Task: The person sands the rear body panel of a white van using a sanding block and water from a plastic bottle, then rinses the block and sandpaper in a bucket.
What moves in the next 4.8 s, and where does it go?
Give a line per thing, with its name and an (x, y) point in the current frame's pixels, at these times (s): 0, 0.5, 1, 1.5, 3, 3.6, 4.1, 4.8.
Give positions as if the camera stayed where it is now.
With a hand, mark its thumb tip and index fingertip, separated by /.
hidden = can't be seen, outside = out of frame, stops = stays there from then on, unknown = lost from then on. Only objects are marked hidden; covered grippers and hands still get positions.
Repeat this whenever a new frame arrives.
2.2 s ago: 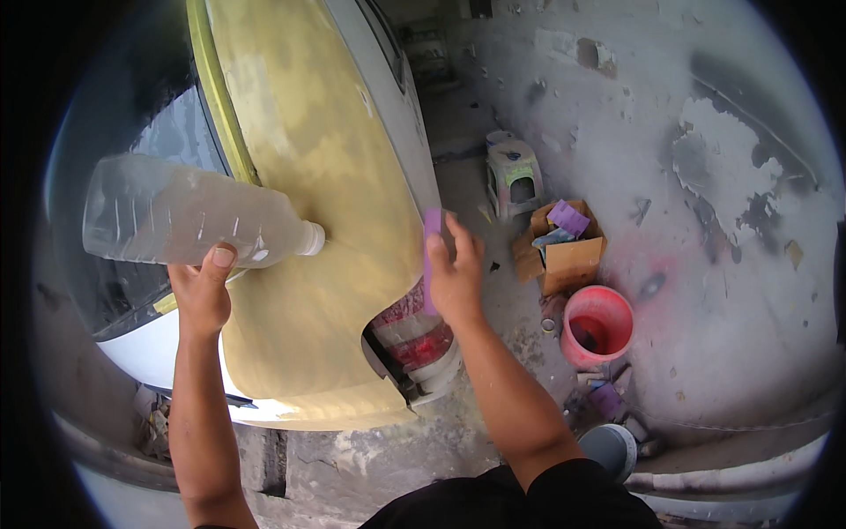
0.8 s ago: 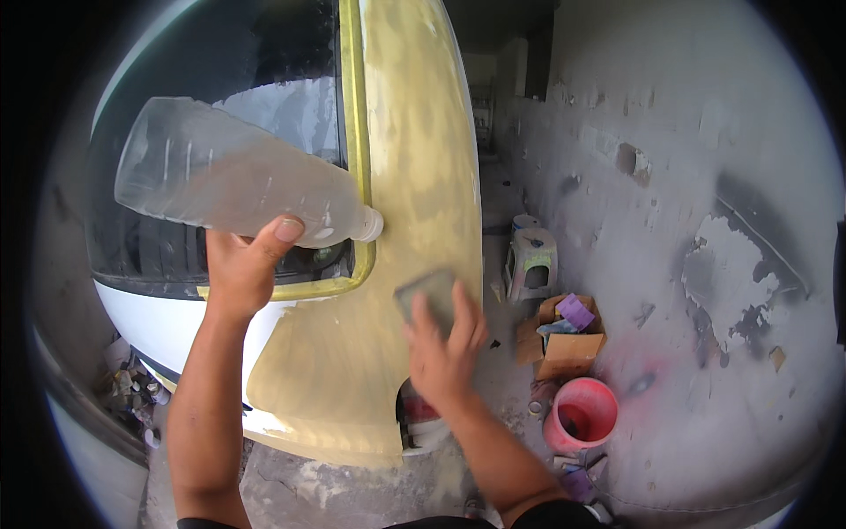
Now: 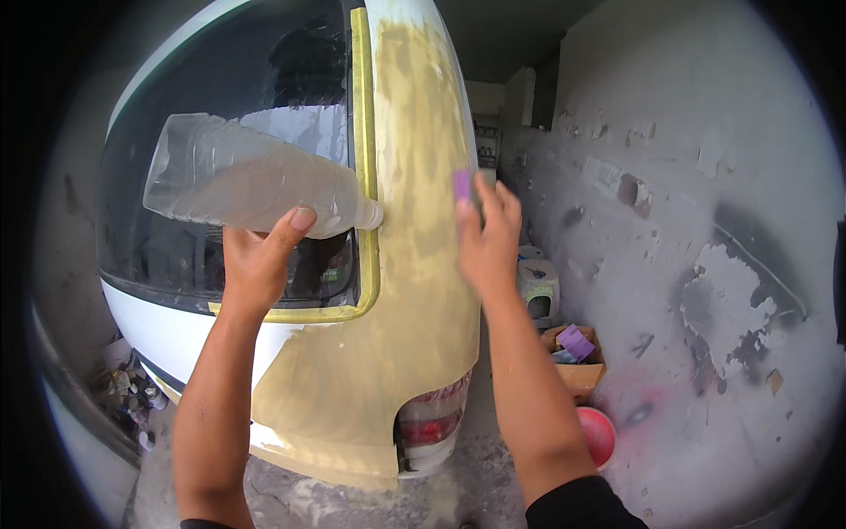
clear plastic water bottle: (258, 181) (236, 197) (231, 202) (242, 200) (210, 241) (209, 250) (210, 260) (225, 252)
sanding block with purple sandpaper: (473, 193) (437, 238) (418, 287) (422, 295) (407, 276) (405, 303) (412, 276) (412, 268)
left hand: (305, 211)/(289, 178) (292, 230)/(275, 189) (295, 241)/(275, 199) (300, 236)/(278, 195) (272, 280)/(260, 240) (266, 290)/(251, 246) (272, 303)/(259, 267) (289, 308)/(271, 248)
right hand: (452, 226)/(468, 192) (421, 265)/(432, 229) (407, 293)/(416, 255) (410, 303)/(417, 266) (414, 318)/(386, 297) (407, 332)/(387, 310) (413, 310)/(394, 283) (421, 304)/(391, 276)

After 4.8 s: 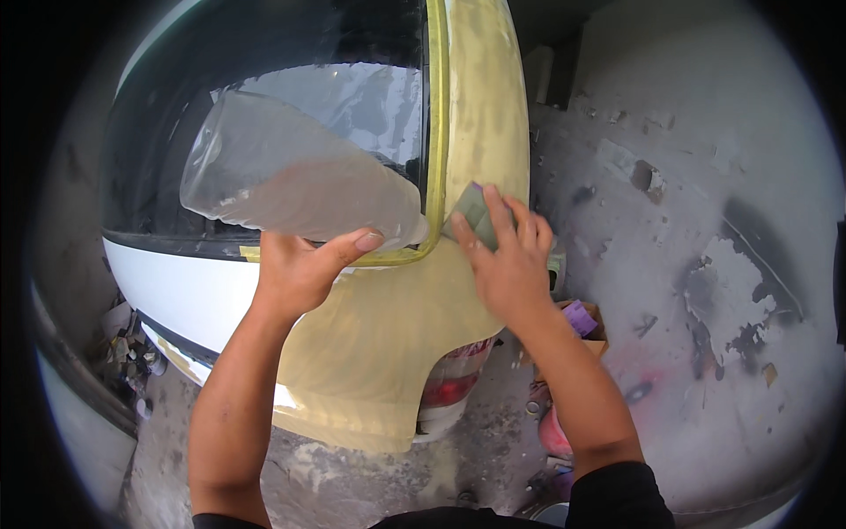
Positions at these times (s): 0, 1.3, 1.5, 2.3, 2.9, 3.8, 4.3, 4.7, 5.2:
clear plastic water bottle: (299, 176) (326, 174) (320, 175) (321, 171) (321, 172) (341, 172) (353, 172) stops
sanding block with purple sandpaper: (475, 217) (466, 287) (504, 192) (484, 213) (489, 231) (494, 264) (473, 322) (484, 322) (480, 325)
left hand: (373, 237)/(349, 178) (390, 229)/(371, 185) (382, 235)/(359, 177) (388, 227)/(363, 173) (390, 231)/(367, 180) (401, 231)/(372, 172) (414, 231)/(392, 182) (410, 227)/(379, 170) (408, 230)/(377, 175)
right hand: (480, 253)/(454, 223) (453, 313)/(457, 282) (480, 220)/(497, 184) (458, 234)/(474, 198) (469, 248)/(482, 217) (474, 284)/(492, 255) (458, 336)/(470, 313) (466, 343)/(483, 320) (461, 345)/(478, 322)

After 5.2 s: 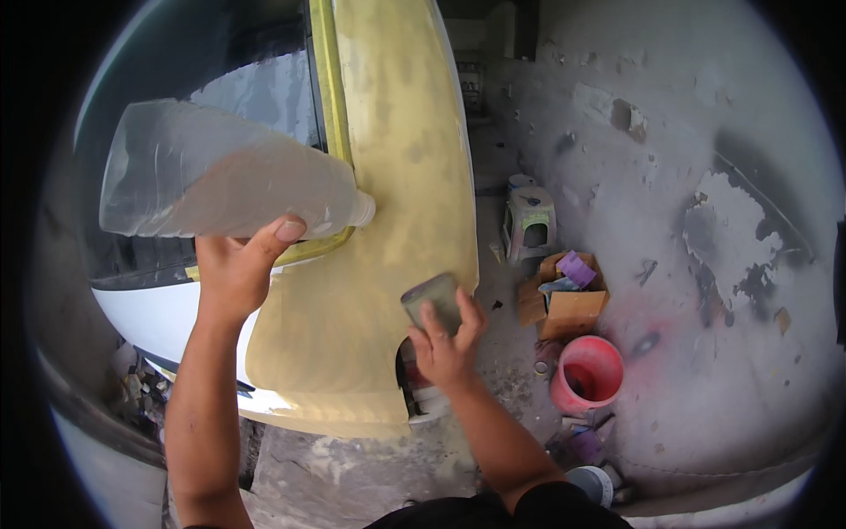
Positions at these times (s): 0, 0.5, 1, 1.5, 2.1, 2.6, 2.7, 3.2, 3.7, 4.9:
clear plastic water bottle: (229, 176) (239, 168) (260, 136) (258, 159) (401, 435) hidden hidden hidden hidden hidden
sanding block with purple sandpaper: (432, 303) (459, 255) (467, 230) (454, 340) (497, 421) (511, 425) (519, 412) hidden hidden (509, 435)
left hand: (294, 223)/(267, 170) (305, 214)/(277, 160) (317, 170)/(274, 127) (311, 181)/(247, 149) (365, 440)/(391, 423) (449, 426)/(468, 445) (446, 409)/(439, 399) (407, 49)/(358, 1) (398, 0)/outside (436, 432)/(453, 423)
right hand: (417, 327)/(426, 302) (447, 284)/(455, 255) (457, 260)/(464, 228) (446, 364)/(450, 345) (508, 408)/(464, 406) (514, 408)/(484, 411) (520, 396)/(499, 401) (561, 358)/(567, 374) (561, 351)/(568, 369) (504, 429)/(473, 421)

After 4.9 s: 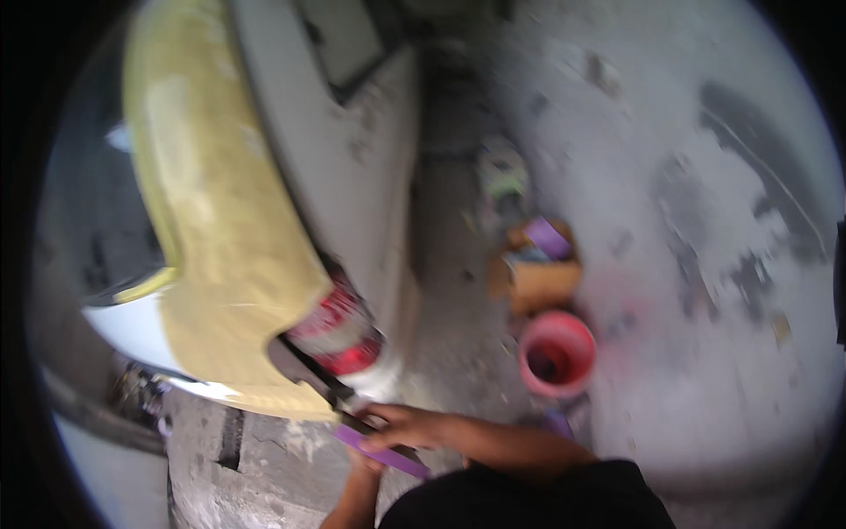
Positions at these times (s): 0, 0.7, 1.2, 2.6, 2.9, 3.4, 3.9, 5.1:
sanding block with purple sandpaper: (381, 447) (557, 481) hidden (207, 29) (212, 61) (220, 53) hidden outside
left hand: (348, 423)/(367, 415) (311, 425)/(338, 433) (317, 417)/(336, 418) unknown
right hand: (365, 443)/(351, 424) (566, 470)/(558, 471) (540, 492)/(542, 487) (159, 32)/outside (163, 77)/(209, 20) (168, 61)/(213, 11) unknown

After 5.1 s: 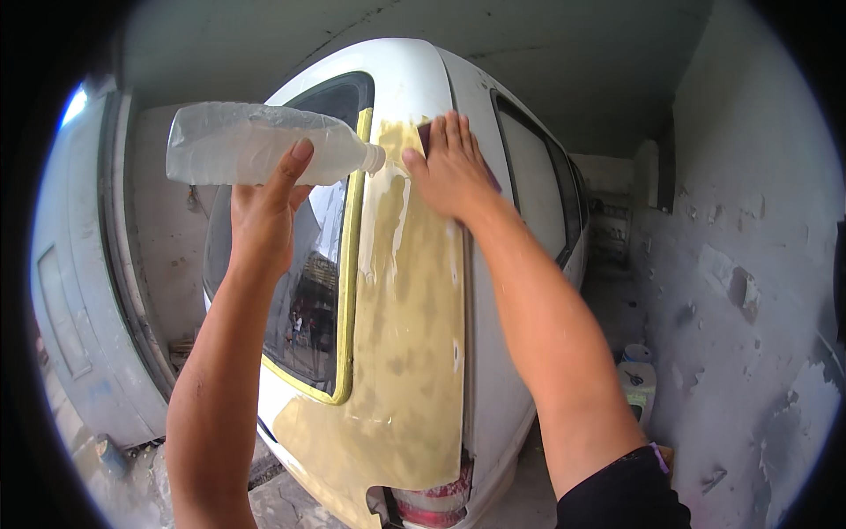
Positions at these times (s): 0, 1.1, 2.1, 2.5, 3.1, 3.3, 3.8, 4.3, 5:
clear plastic water bottle: (270, 145) (248, 146) (246, 175) (263, 169) (271, 187) (243, 197) (233, 217) (237, 228) (231, 150)
sanding block with purple sandpaper: (456, 156) (439, 114) (438, 238) (446, 255) (448, 451) (439, 252) (441, 318) (446, 454) (432, 131)
left hand: (305, 142)/(283, 131) (290, 144)/(269, 132) (297, 191)/(277, 164) (310, 180)/(285, 155) (321, 209)/(296, 179) (298, 221)/(274, 190) (274, 243)/(258, 204) (273, 262)/(276, 218) (273, 160)/(269, 136)
right hand: (412, 159)/(445, 123) (400, 124)/(405, 92) (396, 269)/(397, 213) (402, 253)/(443, 210) (424, 455)/(454, 413) (405, 241)/(448, 219) (403, 321)/(452, 288) (422, 451)/(468, 426) (395, 144)/(419, 101)

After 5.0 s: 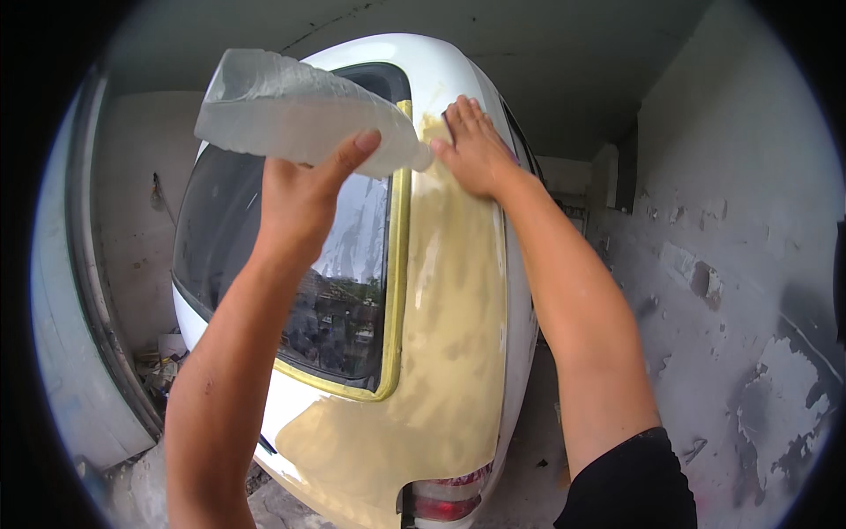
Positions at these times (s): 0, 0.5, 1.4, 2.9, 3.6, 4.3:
clear plastic water bottle: (311, 116) (316, 93) (267, 163) (255, 213) (281, 201) (288, 207)
sanding block with purple sandpaper: (468, 134) (477, 134) (461, 205) (451, 311) (454, 266) (447, 350)
left hand: (378, 135)/(349, 111) (381, 106)/(354, 88) (325, 169)/(314, 146) (280, 241)/(294, 223) (309, 219)/(320, 200) (324, 228)/(328, 210)
right hand: (435, 141)/(455, 104) (427, 143)/(439, 104) (419, 238)/(419, 182) (430, 283)/(482, 288) (430, 248)/(475, 248) (426, 327)/(469, 328)

